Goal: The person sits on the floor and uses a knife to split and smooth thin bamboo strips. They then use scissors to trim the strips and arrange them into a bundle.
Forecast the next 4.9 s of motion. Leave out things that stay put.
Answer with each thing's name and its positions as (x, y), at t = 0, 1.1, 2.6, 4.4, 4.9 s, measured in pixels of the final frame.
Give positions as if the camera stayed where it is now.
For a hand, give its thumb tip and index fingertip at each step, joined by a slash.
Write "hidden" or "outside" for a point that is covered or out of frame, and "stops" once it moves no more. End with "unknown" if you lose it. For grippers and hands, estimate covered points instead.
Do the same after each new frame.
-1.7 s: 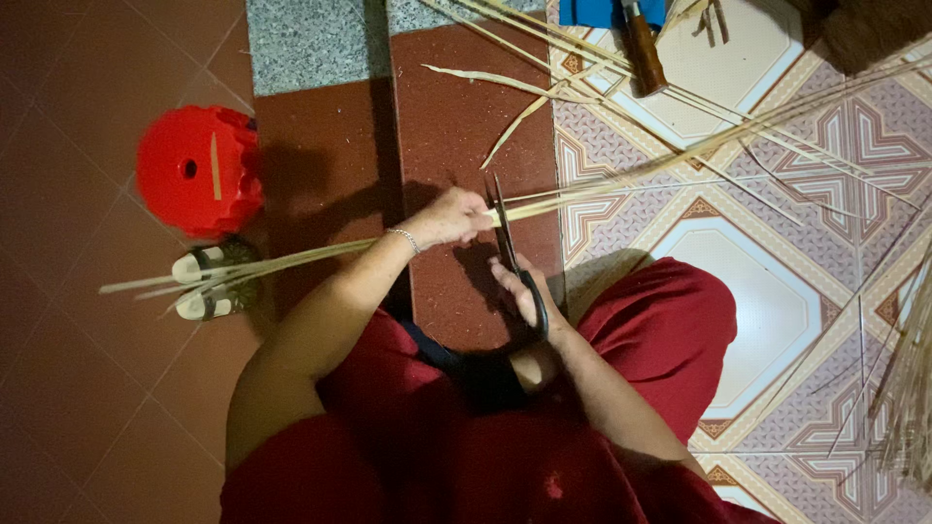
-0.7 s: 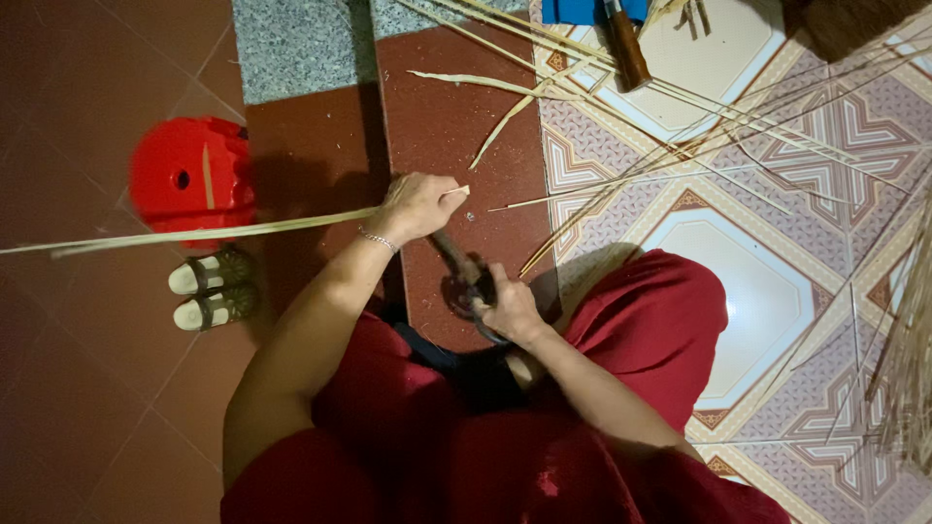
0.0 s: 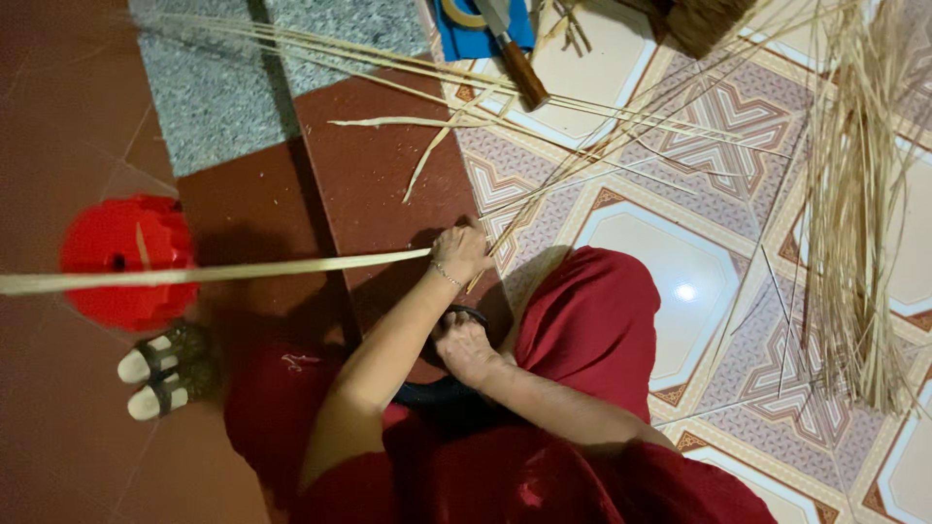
black-handled scissors: (454, 326) (414, 310) stops
bundle of bamboo strips: (248, 271) (306, 276) (257, 158) hidden (280, 8)
few yellow bamboo strips: (604, 153) (521, 208) (629, 137) (422, 2) (366, 12)
left hand: (490, 254)/(468, 225) (445, 267)/(433, 262) outside/(188, 9) unknown
right hand: (450, 346)/(443, 329) (532, 183)/(520, 183) (539, 193)/(533, 190) (410, 129)/(390, 105) (366, 187)/(354, 104)

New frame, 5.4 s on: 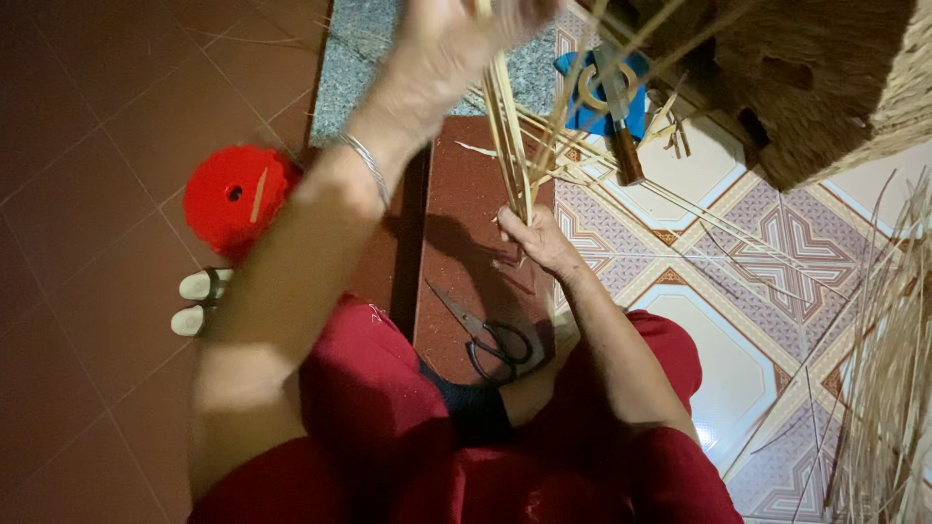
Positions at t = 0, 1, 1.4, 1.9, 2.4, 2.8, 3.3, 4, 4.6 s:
bundle of bamboo strips: (502, 102) (568, 111) (561, 115) (538, 142) (547, 136) (541, 125) (530, 193) (532, 188) (535, 186)
left hand: (538, 79)/outside (637, 101)/(619, 95) (614, 79)/(611, 111) (579, 59)/(586, 101) (623, 66)/(610, 101) (611, 87)/(619, 103) (571, 49)/(559, 101) (594, 56)/(582, 98) (606, 43)/(588, 71)
right hand: (499, 216)/(506, 234) (506, 226)/(510, 207) (505, 225)/(516, 233) (491, 263)/(504, 252) (500, 255)/(537, 256) (496, 265)/(530, 263) (497, 288)/(515, 276) (506, 254)/(505, 254) (508, 266)/(519, 262)

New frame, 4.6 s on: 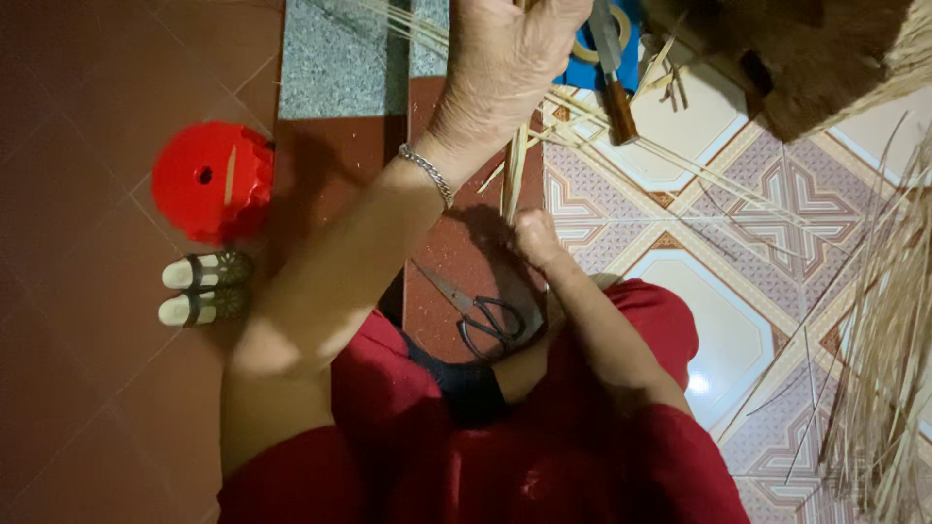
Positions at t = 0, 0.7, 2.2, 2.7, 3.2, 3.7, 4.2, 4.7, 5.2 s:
black-handled scissors: (470, 309) (470, 309) (470, 309) (469, 316) (467, 312) (466, 312) (523, 303) (519, 286) (519, 277)
bundle of bamboo strips: (518, 146) outside (458, 260) (338, 252) (332, 250) (333, 251) (335, 254) (341, 260) (338, 270)
left hand: outside/(568, 5) outside/(538, 7) (479, 260)/(479, 263) (452, 221)/(446, 220) (449, 218)/(442, 219) (446, 219)/(440, 218) (449, 221)/(441, 221) (454, 238)/(450, 241) (461, 250)/(455, 256)
right hand: (497, 231)/(508, 226) (408, 256)/(410, 216) (488, 253)/(480, 257) (493, 316)/(492, 302) (493, 335)/(503, 298) (486, 348)/(494, 305) (502, 315)/(505, 312) (521, 289)/(507, 311) (519, 279)/(506, 298)

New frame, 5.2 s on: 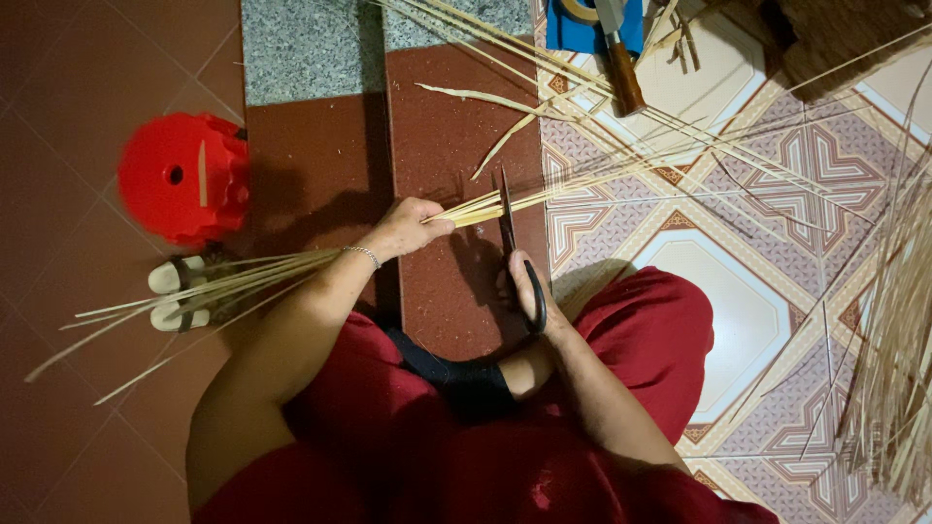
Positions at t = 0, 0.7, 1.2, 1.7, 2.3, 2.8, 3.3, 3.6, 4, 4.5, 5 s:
black-handled scissors: (515, 255) (511, 261) (510, 262) (514, 265) (471, 287) (464, 295) (472, 304) stops
bundle of bamboo strips: (323, 258) (311, 269) (311, 266) (309, 269) (318, 231) (353, 219) (353, 213) (360, 195) (406, 180) (403, 115) (383, 75)
left hand: (452, 226)/(446, 232) (449, 233)/(443, 238) (449, 235)/(443, 239) (455, 238)/(448, 247) (432, 205)/(418, 198) (461, 198)/(443, 200) (503, 232)/(497, 229) (483, 206)/(492, 201) (412, 190)/(394, 180) (358, 164)/(336, 176) (343, 162)/(329, 188)
right hand: (515, 252)/(503, 272) (500, 272)/(496, 270) (495, 268)/(496, 283) (497, 261)/(498, 275) (475, 301)/(483, 271) (474, 309)/(469, 283) (543, 233)/(527, 222) (576, 211)/(562, 210) (654, 182)/(638, 184) (604, 154)/(610, 142) (620, 144)/(623, 136)

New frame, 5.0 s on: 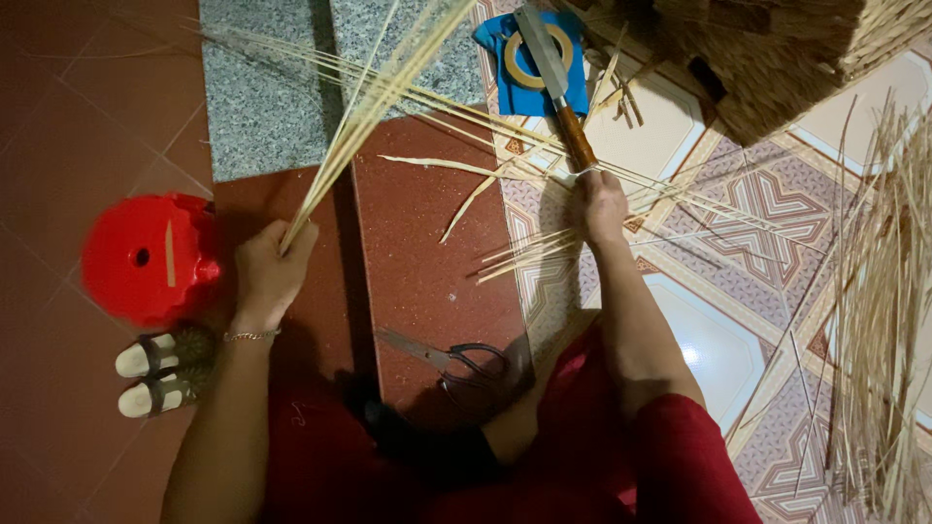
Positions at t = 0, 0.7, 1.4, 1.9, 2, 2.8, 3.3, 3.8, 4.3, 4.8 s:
bundle of bamboo strips: (347, 143) (340, 145) (347, 118) (283, 122) (274, 124) (260, 130) (275, 134) (274, 130) (274, 125) (225, 140)
few thin bamboo offcuts: (571, 239) (581, 249) (583, 267) (498, 277) (472, 255) (427, 233) (452, 236) stops
long thin bamboo strips: (517, 134) (517, 134) (517, 134) (517, 134) (517, 134) (517, 134) (517, 134) (517, 134) (519, 159) (506, 154)
left hand: (313, 226)/(301, 251) (308, 235)/(302, 250) (313, 225)/(300, 243) (281, 209)/(277, 227) (275, 207)/(272, 224) (270, 189)/(269, 219) (287, 196)/(282, 218) (284, 214)/(284, 225) (286, 207)/(284, 223) (285, 184)/(302, 191)
right hand: (579, 184)/(581, 177) (563, 255)/(546, 228) (532, 277)/(523, 265) (478, 311)/(471, 297) (471, 310)/(467, 300) (491, 264)/(504, 263) (528, 254)/(516, 248) (614, 186)/(620, 159) (605, 202)/(605, 194) (563, 186)/(569, 179)

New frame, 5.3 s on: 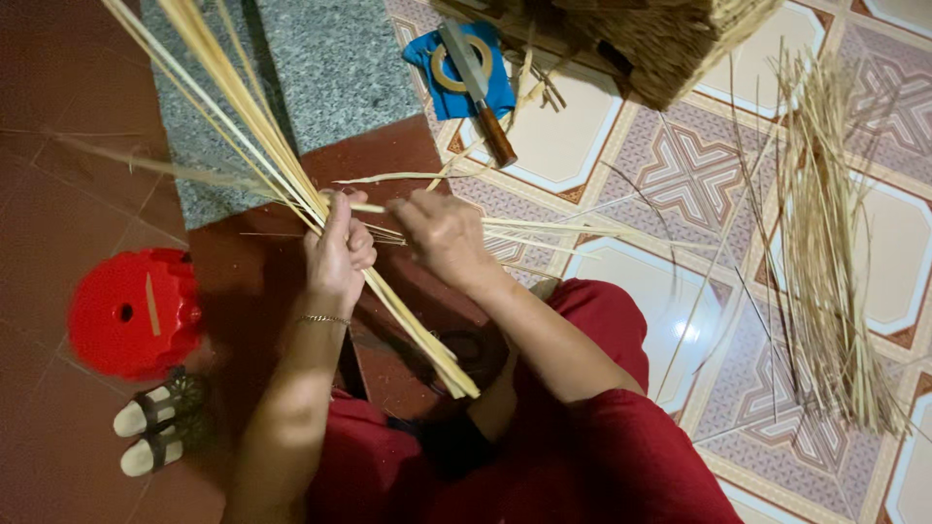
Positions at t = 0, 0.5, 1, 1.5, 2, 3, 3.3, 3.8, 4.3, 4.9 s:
bundle of bamboo strips: (294, 182) (218, 188) (226, 198) (263, 194) (296, 196) (302, 202) (304, 200) (307, 203) (307, 203) (317, 201)
long thin bamboo strips: (386, 210) (387, 214) (318, 221) (342, 221) (353, 227) (342, 218) (344, 217) (357, 222) stops
left hand: (336, 198)/(356, 217) (283, 198)/(300, 203) (295, 204)/(300, 212) (323, 203)/(325, 212) (348, 209)/(353, 216) (351, 210)/(355, 219) (352, 208)/(358, 220) (353, 208)/(359, 216) (352, 208)/(357, 215) (361, 210)/(367, 224)
right hand: (406, 231)/(399, 207) (606, 186)/(615, 172) (646, 179)/(612, 182) (614, 237)/(570, 215) (597, 268)/(539, 209) (539, 237)/(524, 218) (531, 242)/(518, 203) (534, 250)/(511, 198) (553, 248)/(534, 188) (515, 231)/(494, 188)

